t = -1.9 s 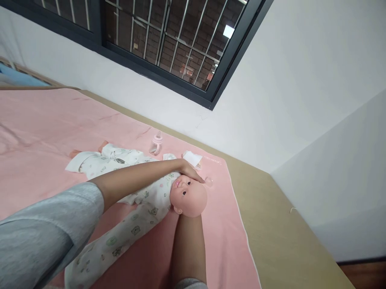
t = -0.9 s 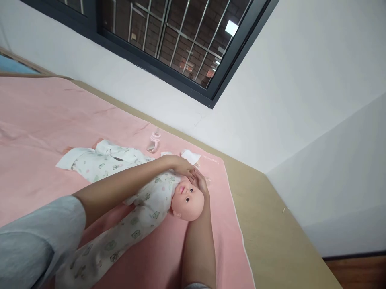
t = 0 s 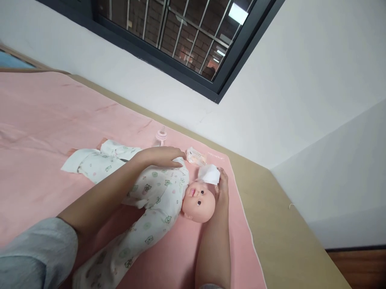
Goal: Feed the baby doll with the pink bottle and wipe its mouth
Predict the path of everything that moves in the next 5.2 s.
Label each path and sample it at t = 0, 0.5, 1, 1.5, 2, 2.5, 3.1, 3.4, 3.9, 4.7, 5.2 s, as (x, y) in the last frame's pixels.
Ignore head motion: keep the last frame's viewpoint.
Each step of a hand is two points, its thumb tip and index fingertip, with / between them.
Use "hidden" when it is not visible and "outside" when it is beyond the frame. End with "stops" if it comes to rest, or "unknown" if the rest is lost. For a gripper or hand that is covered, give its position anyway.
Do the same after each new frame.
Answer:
white tissue: (209, 174) (210, 169) (192, 168) (191, 172) (186, 175) (193, 180) (191, 181) (191, 183) (190, 187) (193, 192) (192, 183)
left hand: (179, 164)/(186, 160) (190, 163)/(197, 155) (189, 171)/(191, 162) (195, 170)/(198, 168) (192, 173)/(187, 172) (191, 179)/(192, 181) (189, 180)/(192, 183) (189, 181)/(191, 186) (185, 184)/(192, 193) (184, 185)/(193, 200) (183, 176)/(195, 187)
right hand: (218, 170)/(216, 172) (215, 162)/(220, 157) (200, 160)/(201, 153) (199, 160)/(212, 140) (215, 163)/(220, 153) (204, 171)/(204, 167) stops

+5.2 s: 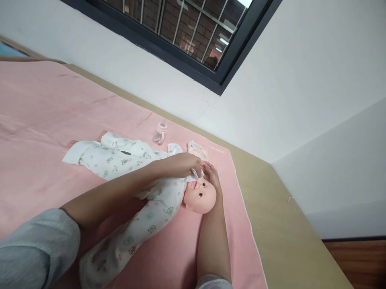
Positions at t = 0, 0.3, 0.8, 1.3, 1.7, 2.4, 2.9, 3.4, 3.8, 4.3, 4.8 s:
white tissue: (194, 175) (194, 175) (192, 177) (193, 182) (193, 185) (197, 177) (195, 179) (195, 185) (196, 177) (195, 178) (195, 182)
left hand: (185, 168)/(197, 180) (186, 169)/(195, 180) (183, 170)/(192, 181) (182, 174)/(193, 188) (183, 177)/(194, 193) (184, 171)/(200, 181) (187, 176)/(196, 187) (185, 180)/(196, 193) (185, 171)/(200, 181) (186, 172)/(198, 182) (186, 177)/(196, 188)

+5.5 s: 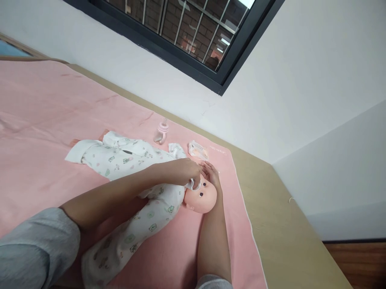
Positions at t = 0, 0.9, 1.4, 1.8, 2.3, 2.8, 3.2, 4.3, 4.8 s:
white tissue: (192, 185) (194, 175) (191, 179) (192, 184) (192, 161) (190, 156) (189, 152) (205, 162) (205, 145)
left hand: (183, 178)/(192, 190) (179, 167)/(190, 177) (183, 173)/(191, 185) (182, 177)/(192, 189) (178, 160)/(192, 170) (178, 153)/(187, 159) (180, 147)/(187, 150) (138, 130)/(146, 125) (142, 133)/(150, 127)
right hand: (206, 164)/(206, 161) (205, 165)/(206, 162) (206, 164)/(206, 162) (205, 165)/(206, 161) (208, 163)/(208, 160) (194, 164)/(197, 149) (191, 155)/(190, 155) (209, 160)/(209, 159) (208, 142)/(210, 139)

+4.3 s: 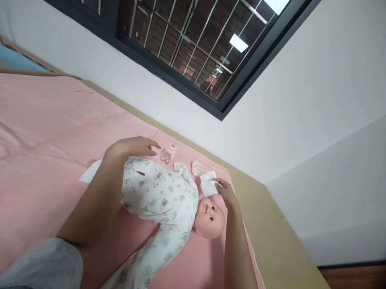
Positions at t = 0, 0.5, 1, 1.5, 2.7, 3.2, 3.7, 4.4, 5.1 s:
white tissue: (209, 184) (209, 167) (202, 167) stops
pink baby bottle: (169, 153) (169, 153) (169, 153) (169, 153) (169, 153) (170, 153) (172, 153) (197, 162) (203, 178)
clear bottle cap: hidden (217, 192) (217, 192) (217, 192) (218, 193) (218, 194) (218, 194) (234, 179) (220, 177)
left hand: (155, 154)/(159, 147) (159, 157)/(163, 149) (161, 158)/(164, 151) (160, 160)/(165, 152) (162, 152)/(155, 133) unknown
right hand: (215, 182)/(213, 181) (213, 164)/(213, 161) (209, 171)/(209, 166) (217, 176)/(218, 173) (214, 193)/(222, 187) (215, 195)/(225, 189) (214, 194)/(224, 190) (229, 178)/(237, 171) (209, 193)/(223, 164)

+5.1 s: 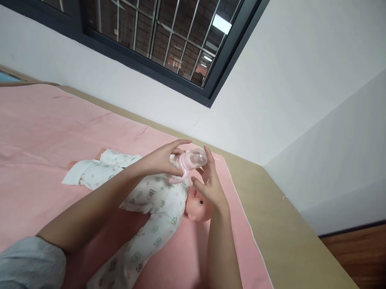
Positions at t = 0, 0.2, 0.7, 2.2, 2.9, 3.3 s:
pink baby bottle: (186, 162) (186, 163) (192, 166) (219, 180) stops
clear bottle cap: (199, 157) (200, 157) (202, 156) (226, 175) stops
left hand: (182, 173)/(192, 141) (183, 175)/(190, 139) (189, 177)/(193, 143) (178, 275)/(196, 266) (173, 280)/(183, 266) (174, 286)/(185, 273)
right hand: (189, 174)/(202, 145) (181, 182)/(206, 143) (179, 179)/(207, 148) (216, 179)/(229, 169) stops

